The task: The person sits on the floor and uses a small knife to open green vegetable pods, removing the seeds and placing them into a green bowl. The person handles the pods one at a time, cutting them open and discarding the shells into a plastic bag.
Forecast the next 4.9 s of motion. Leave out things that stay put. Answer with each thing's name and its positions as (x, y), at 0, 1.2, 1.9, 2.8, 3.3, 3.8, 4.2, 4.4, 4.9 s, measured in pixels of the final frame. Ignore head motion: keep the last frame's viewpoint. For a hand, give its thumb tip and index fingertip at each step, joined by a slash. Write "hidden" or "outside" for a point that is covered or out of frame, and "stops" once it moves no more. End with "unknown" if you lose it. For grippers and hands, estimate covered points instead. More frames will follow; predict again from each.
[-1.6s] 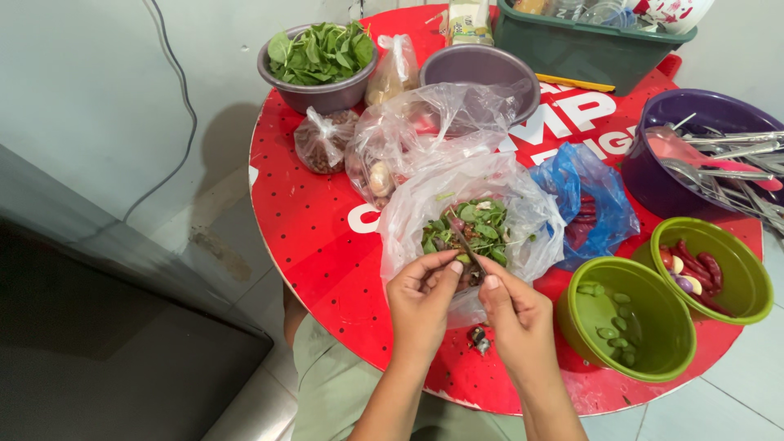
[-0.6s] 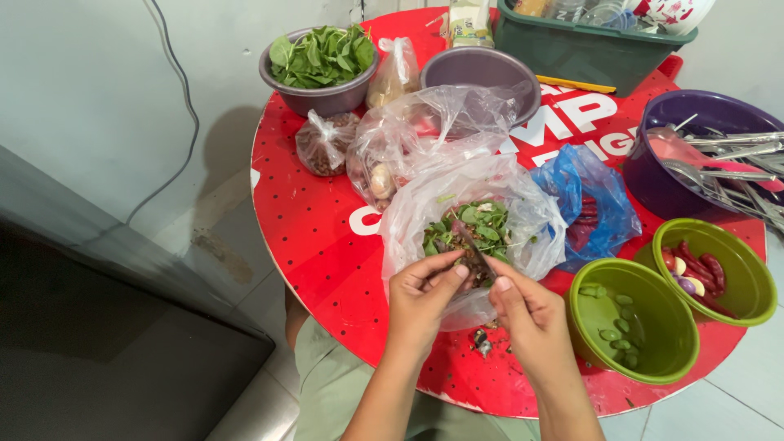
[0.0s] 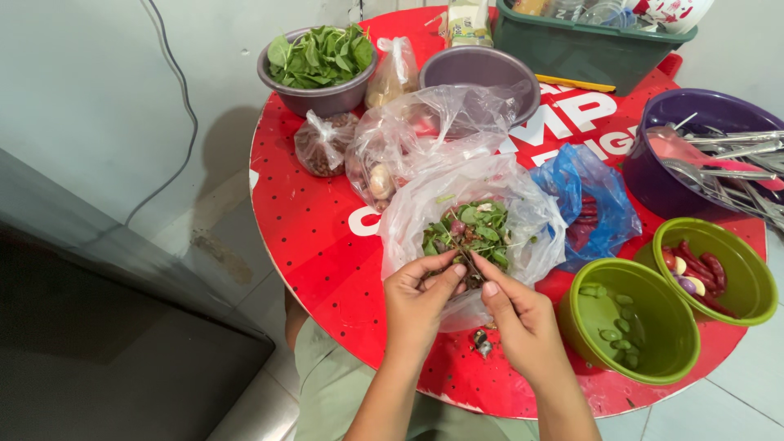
small paring knife: (474, 267) (502, 261) (478, 268) (471, 270) (460, 264) (475, 270) (473, 274) (464, 271) (468, 276)
right hand: (486, 289)/(477, 259) (504, 286)/(503, 250) (490, 284)/(479, 259) (483, 292)/(472, 256) (478, 287)/(470, 256) (487, 290)/(479, 258) (484, 290)/(473, 259) stops

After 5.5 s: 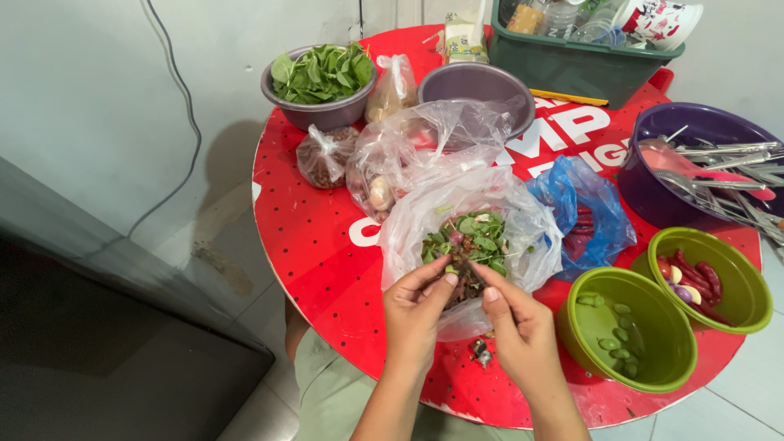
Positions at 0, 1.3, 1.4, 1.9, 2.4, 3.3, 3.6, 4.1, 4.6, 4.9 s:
small paring knife: (475, 277) (466, 280) (464, 280) (474, 281) (468, 279) (472, 265) (468, 266) (487, 252) (471, 256) (485, 247)
green seed with partly peeled skin: (451, 269) (454, 273) (454, 274) (451, 270) (452, 277) (454, 256) (456, 258) (456, 253) (456, 250) (463, 250)
left hand: (450, 278)/(447, 258) (452, 281)/(448, 269) (451, 282)/(450, 271) (448, 278)/(444, 266) (449, 279)/(444, 267) (452, 264)/(448, 255) (455, 264)/(451, 257) (456, 259)/(451, 240) (453, 257)/(451, 247) (456, 258)/(454, 246)
right hand: (488, 293)/(478, 267) (481, 299)/(472, 270) (480, 300)/(470, 271) (479, 299)/(471, 269) (480, 296)/(472, 269) (482, 281)/(474, 254) (485, 287)/(477, 256) (498, 271)/(485, 245) (490, 272)/(477, 244) (495, 263)/(482, 240)

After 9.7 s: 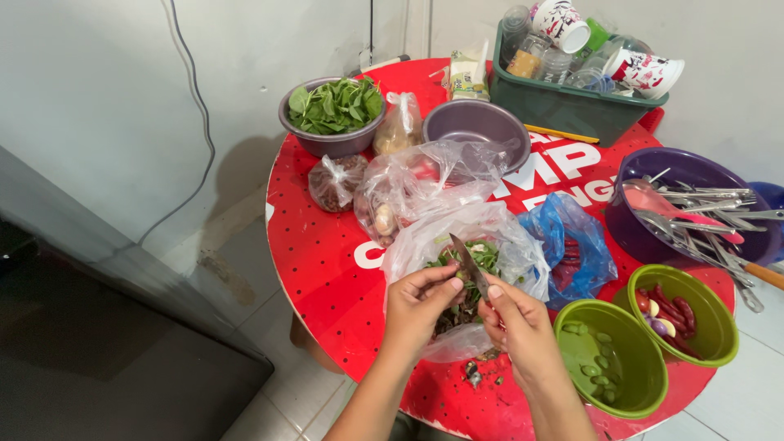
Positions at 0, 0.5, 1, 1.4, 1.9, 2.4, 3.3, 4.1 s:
small paring knife: (478, 276) (475, 275) (466, 283) (464, 284) (473, 284) (475, 281) (465, 285) (469, 279)
right hand: (494, 292)/(478, 272) (487, 292)/(477, 269) (479, 300)/(467, 271) (474, 301)/(464, 273) (483, 299)/(473, 271) (484, 294)/(474, 268) (476, 304)/(469, 275) (483, 293)/(468, 275)

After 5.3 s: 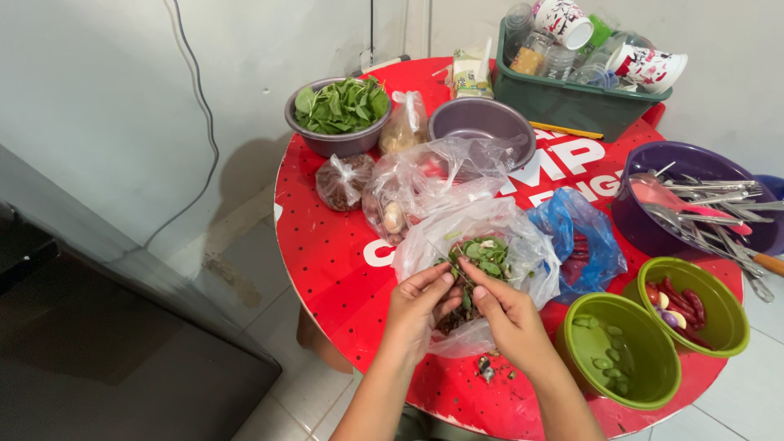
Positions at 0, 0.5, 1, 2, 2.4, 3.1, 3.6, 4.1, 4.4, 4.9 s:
small paring knife: (467, 279) (459, 275) (462, 275) (470, 277) (508, 289) (581, 330) (552, 317) (500, 297) (489, 293) (483, 292)
green seed with partly peeled skin: (453, 272) (451, 272) (452, 272) (453, 274) (476, 295) hidden hidden hidden hidden hidden
dark-skinned seed pod: (488, 374) (488, 374) (488, 374) (488, 374) hidden hidden hidden (477, 290) (471, 281) (467, 283)
left hand: (445, 278)/(449, 266) (447, 275)/(451, 268) (445, 277)/(452, 270) (448, 282)/(445, 261) (472, 300)/(470, 290) (500, 361)/(498, 360) (480, 376)/(481, 376) (460, 288)/(463, 274) (463, 292)/(461, 269) (463, 289)/(460, 267)
right hand: (476, 292)/(465, 263) (477, 296)/(468, 269) (480, 296)/(467, 265) (488, 300)/(476, 270) (510, 297)/(506, 286) (589, 343)/(578, 330) (560, 330)/(551, 315) (514, 308)/(493, 291) (500, 303)/(484, 282) (498, 306)/(481, 280)

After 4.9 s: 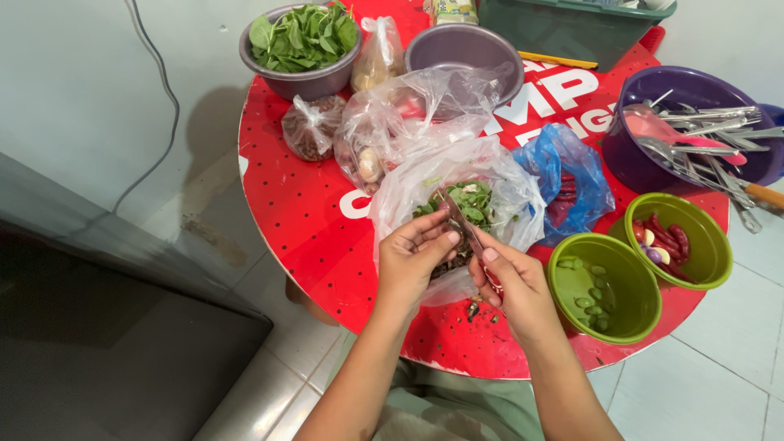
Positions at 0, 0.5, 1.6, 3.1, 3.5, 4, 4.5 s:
dark-skinned seed pod: (453, 229) (462, 235) (458, 236) (465, 243) (453, 236) (453, 239) (444, 230)
left hand: (450, 237)/(446, 214) (459, 241)/(457, 226) (451, 244)/(452, 227) (459, 251)/(464, 229) (447, 244)/(446, 221) (450, 248)/(448, 228) (443, 238)/(437, 222)

